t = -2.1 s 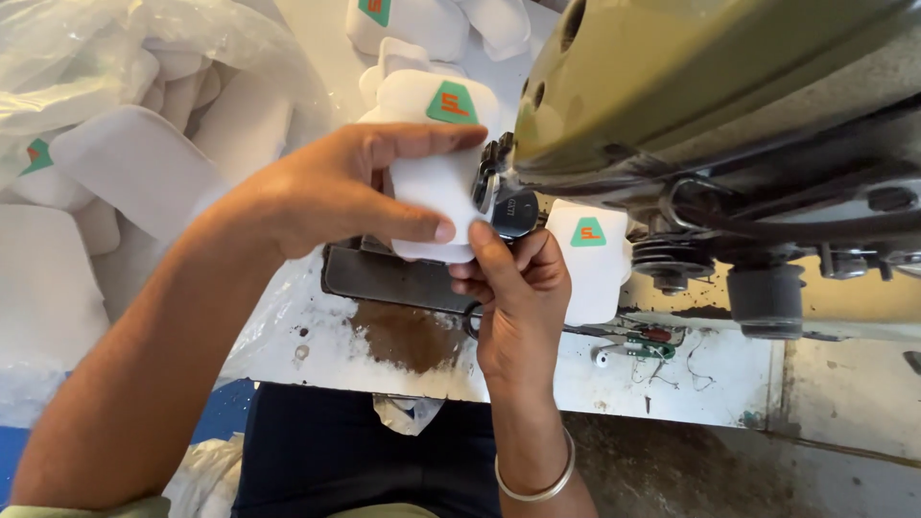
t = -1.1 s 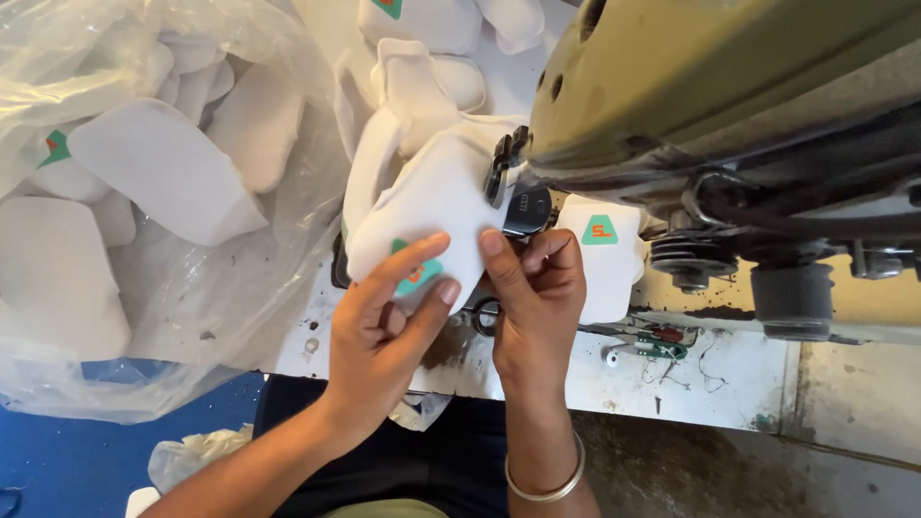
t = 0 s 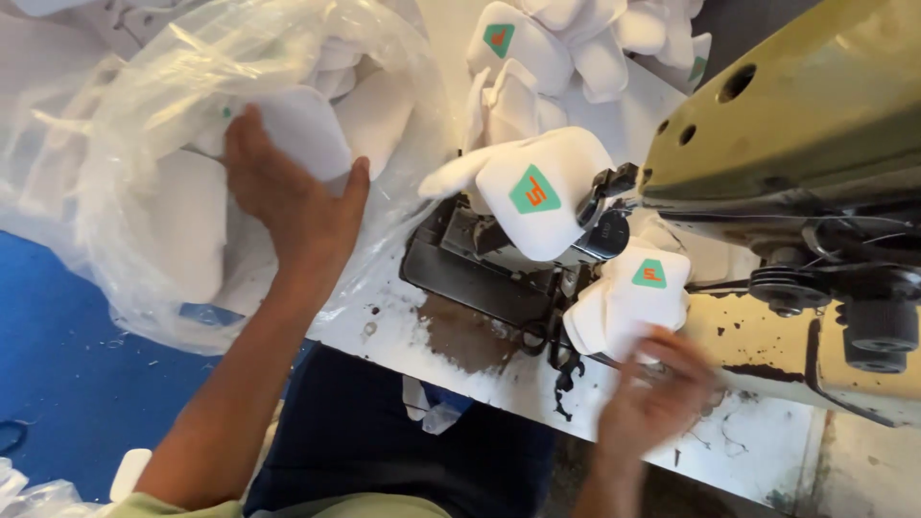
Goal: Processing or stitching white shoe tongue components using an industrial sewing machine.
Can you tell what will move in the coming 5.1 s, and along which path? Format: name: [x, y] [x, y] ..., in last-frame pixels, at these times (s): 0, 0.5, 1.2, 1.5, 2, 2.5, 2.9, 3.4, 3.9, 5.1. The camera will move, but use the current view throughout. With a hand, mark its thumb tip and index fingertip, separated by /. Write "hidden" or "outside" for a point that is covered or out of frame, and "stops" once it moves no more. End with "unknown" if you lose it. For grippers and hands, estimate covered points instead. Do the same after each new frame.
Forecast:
white shoe tongue with green logo: [643, 298] [465, 318] [531, 242] [528, 222] [548, 209] [554, 169] [513, 193] [515, 241] [541, 199] [568, 176]
white shoe tongue with green logo: hidden [673, 299] [673, 299] [673, 299] [673, 299] [673, 299] [673, 299] [673, 299] [673, 299] [478, 330]
left hand: [364, 169]/[240, 118] [446, 333]/[448, 273] [609, 334]/[611, 228] [572, 305]/[595, 208] [567, 288]/[612, 199] [579, 228]/[617, 156] [545, 212]/[533, 159] [551, 309]/[554, 257] [584, 231]/[585, 186] [482, 359]/[501, 320]
right hand: [643, 362]/[672, 359] [505, 346]/[491, 330] [631, 281]/[650, 276] outside [661, 301]/[661, 305] [608, 243]/[626, 281] [605, 251]/[627, 286] [604, 259]/[624, 295] [911, 427]/outside [530, 347]/[520, 323]

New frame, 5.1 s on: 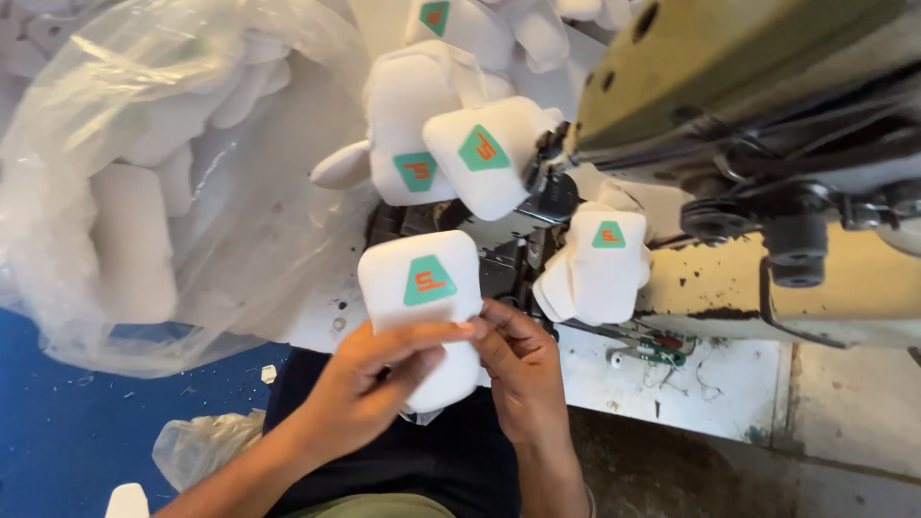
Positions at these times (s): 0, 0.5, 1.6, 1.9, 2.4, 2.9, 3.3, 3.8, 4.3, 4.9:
white shoe tongue with green logo: [423, 317] [491, 238] [507, 161] [498, 139] [447, 158] [457, 224] [478, 172] [498, 166] [465, 174] [462, 164]
left hand: [425, 345]/[437, 303] [546, 320]/[532, 225] [509, 224]/[549, 129] [513, 192]/[553, 112] [455, 188]/[437, 137] [492, 291]/[490, 239] [517, 225]/[512, 168] [511, 179]/[542, 149] [469, 192]/[494, 155] outside
right hand: [478, 327]/[467, 304] [553, 252]/[562, 236] [553, 228]/[569, 249] [543, 205]/[568, 241] [536, 215]/[565, 246] [533, 236]/[560, 254] [854, 325]/[902, 354] [857, 322]/[876, 328] [576, 231]/[594, 210] [222, 400]/[250, 325]

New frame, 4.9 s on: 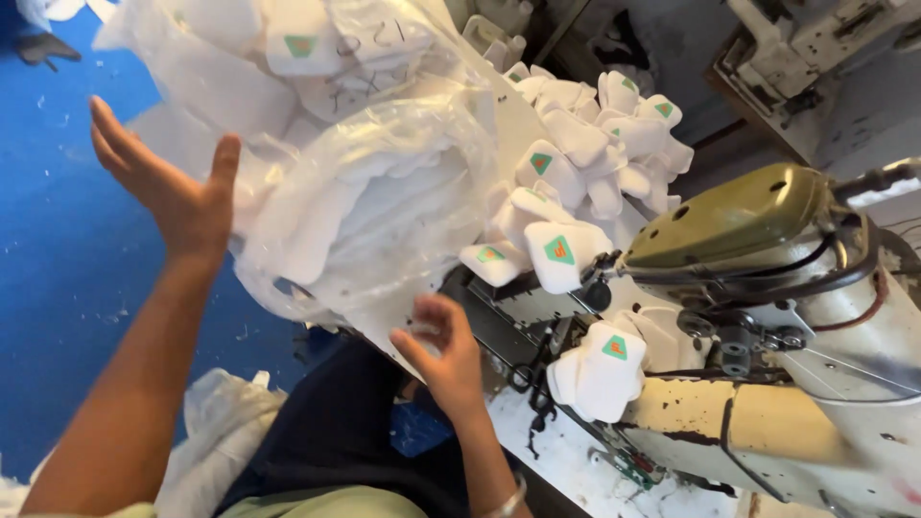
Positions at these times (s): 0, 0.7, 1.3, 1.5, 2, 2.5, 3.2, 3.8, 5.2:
white shoe tongue with green logo: hidden hidden [359, 217] [367, 206] [372, 217] [513, 419] [518, 413] [545, 377] [619, 270]
large clear plastic bag of shoe tongues: [324, 137] [296, 101] [328, 124] stops
left hand: [233, 157]/[115, 111] [200, 102]/[205, 94] [350, 235]/[332, 188] [375, 254]/[373, 206] [367, 253]/[367, 217] [510, 419]/[523, 371] [542, 400]/[555, 369] [561, 431]/[600, 392] [625, 306]/[660, 267]
right hand: [398, 335]/[426, 298] [386, 113]/[402, 106] [419, 222]/[440, 211] [474, 240]/[486, 250] [480, 305]/[493, 287] [554, 413]/[555, 387] [555, 436]/[533, 421] [586, 408]/[578, 389] [631, 325]/[636, 346]

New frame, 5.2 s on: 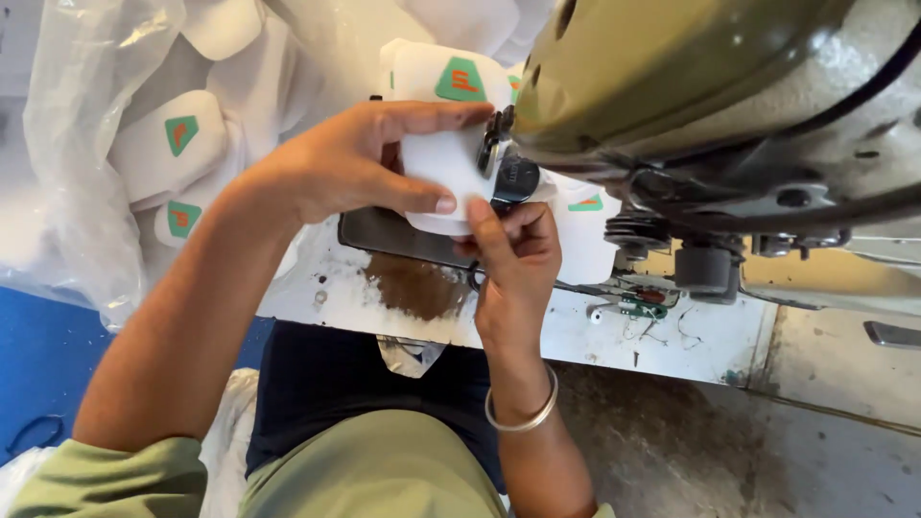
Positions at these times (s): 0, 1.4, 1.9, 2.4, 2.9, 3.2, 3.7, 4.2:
white shoe tongue with green logo: [449, 137] [427, 151] [417, 148] stops
white shoe tongue with green logo: [166, 147] [166, 147] [166, 147] [160, 177] [380, 325] [407, 318] [428, 200] [420, 178]
left hand: [446, 206]/[485, 113] [448, 213]/[441, 156] [219, 193]/[162, 145] [175, 194]/[120, 126] [349, 331]/[288, 257] [430, 397]/[444, 342] [464, 274]/[458, 171] [435, 265]/[454, 161]
right hand: [484, 214]/[507, 234] [697, 259]/[745, 275] [781, 310]/[811, 323] [366, 356]/[379, 338] [418, 354]/[416, 317] [457, 341]/[452, 308] [650, 255]/[680, 262] [795, 302]/[809, 314]

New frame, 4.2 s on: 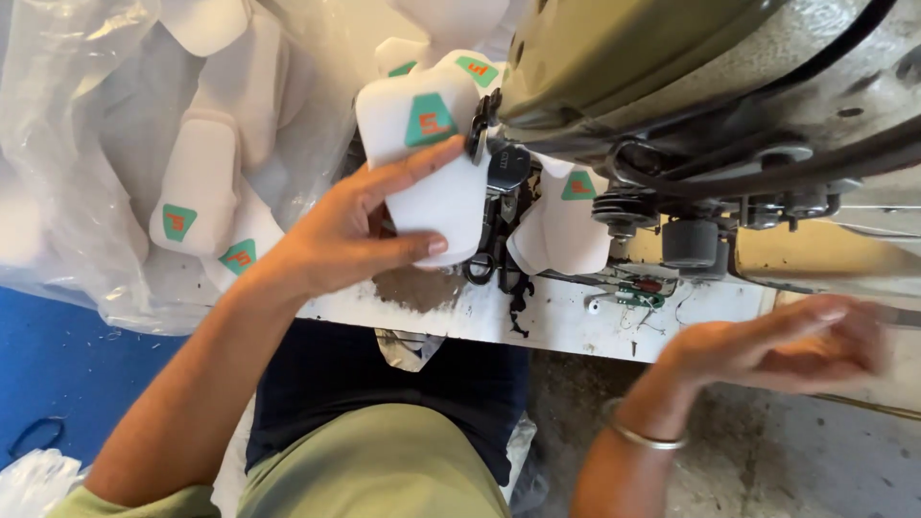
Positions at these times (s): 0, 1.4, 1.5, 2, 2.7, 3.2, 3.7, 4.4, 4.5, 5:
white shoe tongue with green logo: [426, 165] [415, 198] [419, 193] [441, 153] [424, 141] [424, 141] [424, 141] hidden hidden hidden
white shoe tongue with green logo: [196, 184] [196, 184] [196, 184] [196, 184] [271, 237] [397, 316] [433, 299] [429, 175] [433, 173] [442, 154]
left hand: [440, 248]/[459, 147] [445, 259]/[437, 215] [453, 251]/[443, 201] [466, 186]/[476, 138] [206, 284]/[210, 256] [365, 362]/[387, 318] [450, 381]/[465, 304] [444, 243]/[459, 142] [445, 244]/[465, 143] [435, 221]/[477, 118]
right hand: [795, 289]/[810, 301] [484, 200]/[519, 217] [486, 204]/[520, 218] [819, 304]/[852, 327] [439, 293]/[416, 280] [438, 333]/[415, 320] [489, 319]/[463, 308] [773, 276]/[848, 293] [785, 296]/[843, 311] [492, 210]/[509, 225]

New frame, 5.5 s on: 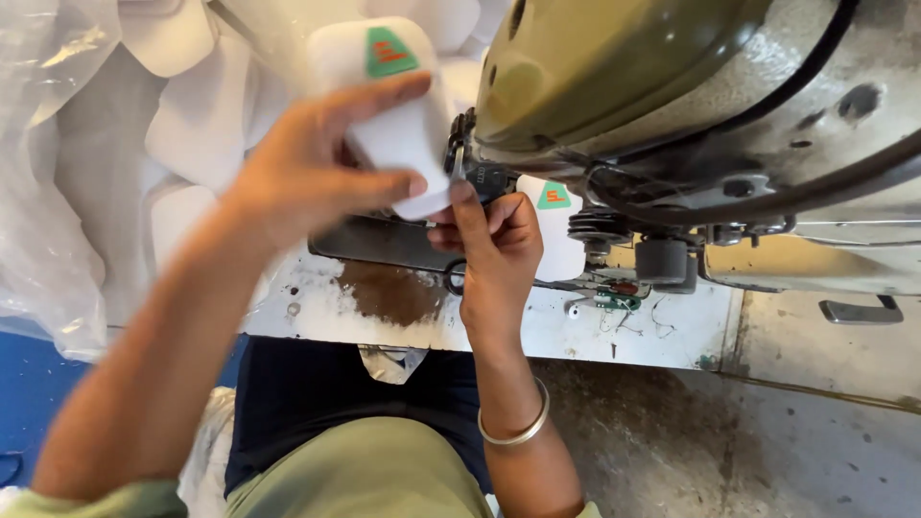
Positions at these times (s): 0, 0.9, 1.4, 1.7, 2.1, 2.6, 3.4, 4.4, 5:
white shoe tongue with green logo: [389, 115] [389, 174] [420, 130] [408, 123] [408, 123] [408, 123] [408, 123] [408, 123] hidden
white shoe tongue with green logo: [184, 227] [184, 227] [184, 227] [184, 227] [279, 346] [353, 349] [400, 213] [404, 176] [405, 115]
left hand: [424, 210]/[438, 110] [427, 246]/[414, 194] [432, 184]/[432, 137] [240, 293]/[135, 265] [240, 376]/[142, 291] [346, 375]/[338, 316] [451, 277]/[427, 178] [424, 252]/[437, 139] [421, 197]/[440, 71]
right hand: [466, 195]/[495, 229] [460, 219]/[498, 233] [768, 285]/[800, 306] [747, 313]/[788, 315] [324, 375]/[348, 304] [404, 355]/[391, 335] [467, 212]/[480, 203] [682, 280]/[710, 275] [456, 202]/[487, 233]

